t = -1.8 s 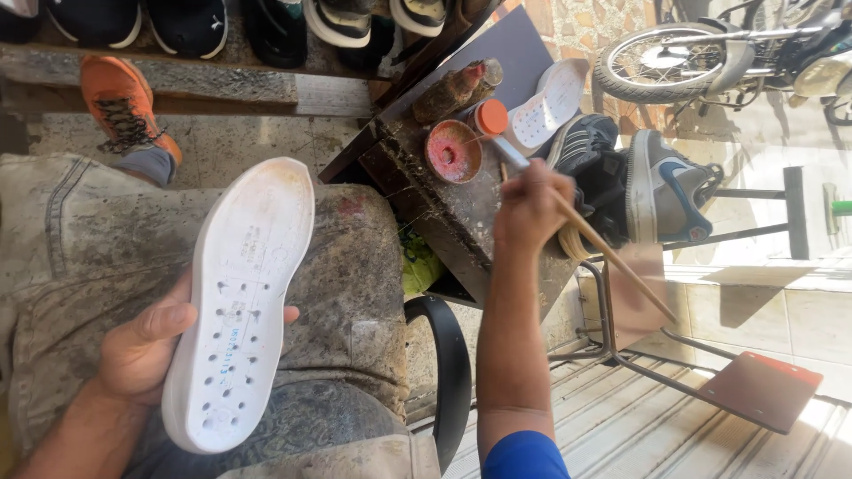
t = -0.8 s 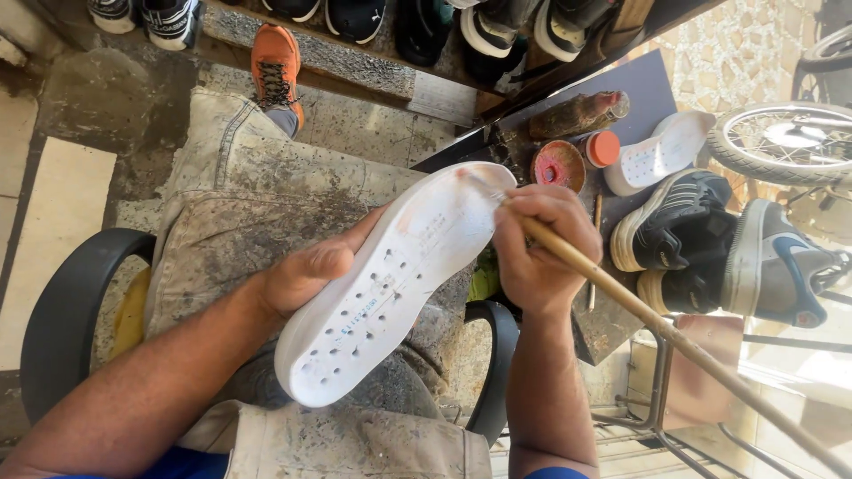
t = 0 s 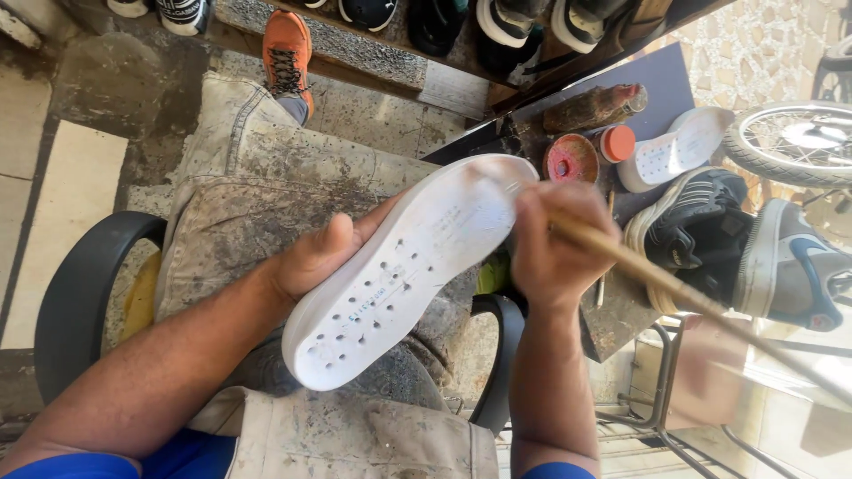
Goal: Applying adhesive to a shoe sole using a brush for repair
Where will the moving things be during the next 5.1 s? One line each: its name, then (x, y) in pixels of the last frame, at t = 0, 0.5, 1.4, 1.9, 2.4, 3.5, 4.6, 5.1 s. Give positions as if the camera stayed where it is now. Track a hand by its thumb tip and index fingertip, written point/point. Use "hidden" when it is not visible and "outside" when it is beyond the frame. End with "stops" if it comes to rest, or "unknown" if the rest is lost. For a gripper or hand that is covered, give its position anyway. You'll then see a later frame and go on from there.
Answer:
white perforated shoe sole: (407, 269) (406, 266) (399, 239) (395, 265) (404, 258) (400, 234) (419, 267) (413, 264)
long wooden-handled brush: (666, 283) (646, 285) (532, 361) (653, 272) (667, 291) (688, 204) (604, 220) (570, 217)
left hand: (339, 225)/(429, 194) (335, 220)/(428, 190) (333, 196)/(416, 175) (331, 260)/(415, 190) (351, 246)/(412, 199) (352, 245)/(403, 212) (428, 272)/(437, 240) (422, 264)/(430, 239)
right hand: (524, 192)/(541, 200) (442, 269)/(450, 265) (390, 320)/(381, 325) (510, 180)/(517, 186) (486, 253)/(495, 266) (618, 174)/(622, 179) (487, 215)/(496, 215) (460, 236)/(472, 235)

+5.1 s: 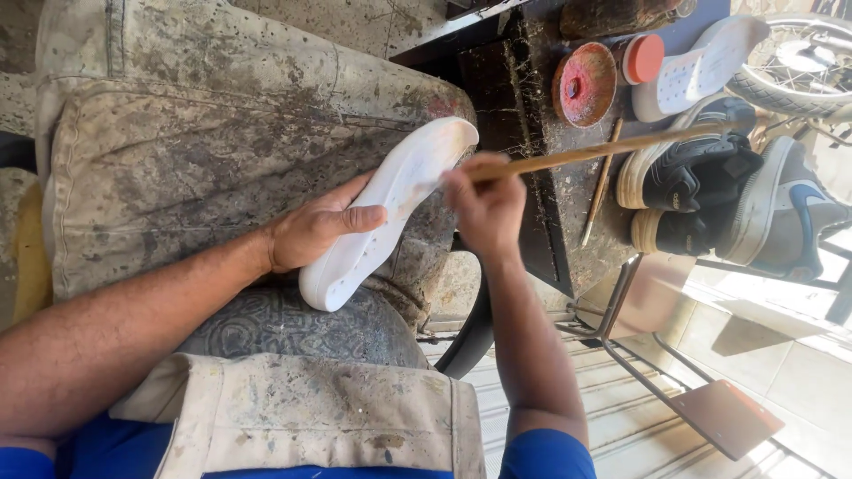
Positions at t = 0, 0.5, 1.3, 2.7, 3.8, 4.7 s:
white perforated shoe sole: (387, 212) (390, 216) (378, 207) (389, 212) (380, 206) (322, 137)
long wooden-handled brush: (579, 156) (610, 148) (561, 133) (573, 150) (552, 146) (746, 120)
left hand: (400, 217)/(408, 176) (409, 221)/(415, 181) (356, 197)/(387, 184) (385, 214)/(402, 177) (360, 202)/(389, 183) (261, 172)/(320, 127)
right hand: (444, 171)/(458, 171) (475, 150)/(484, 153) (465, 132)/(474, 132) (435, 183)/(445, 182) (439, 165)/(449, 156) (636, 83)/(642, 91)

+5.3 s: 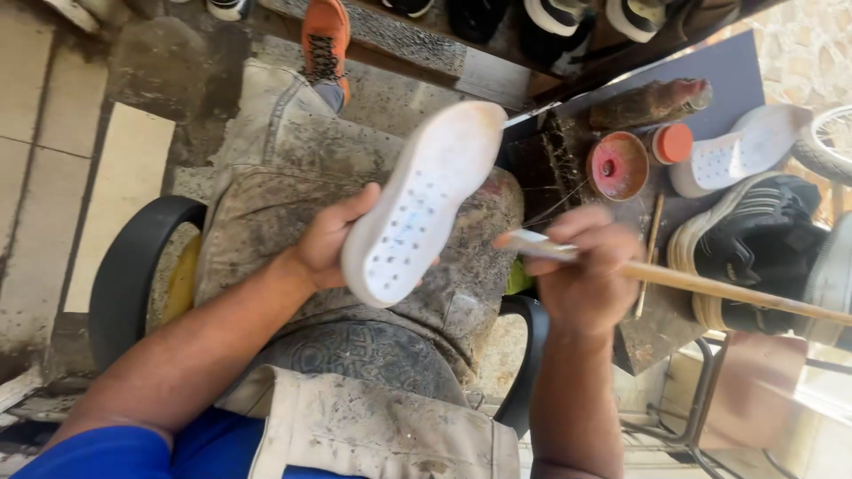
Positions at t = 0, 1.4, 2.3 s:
white perforated shoe sole: (423, 200) (459, 204) (462, 172)
long wooden-handled brush: (679, 279) (653, 381) (617, 260)
left hand: (378, 180)/(440, 198) (403, 188)/(461, 210) (411, 189)/(448, 149)
right hand: (625, 246)/(579, 250) (436, 246)/(461, 242) (413, 300)/(422, 292)

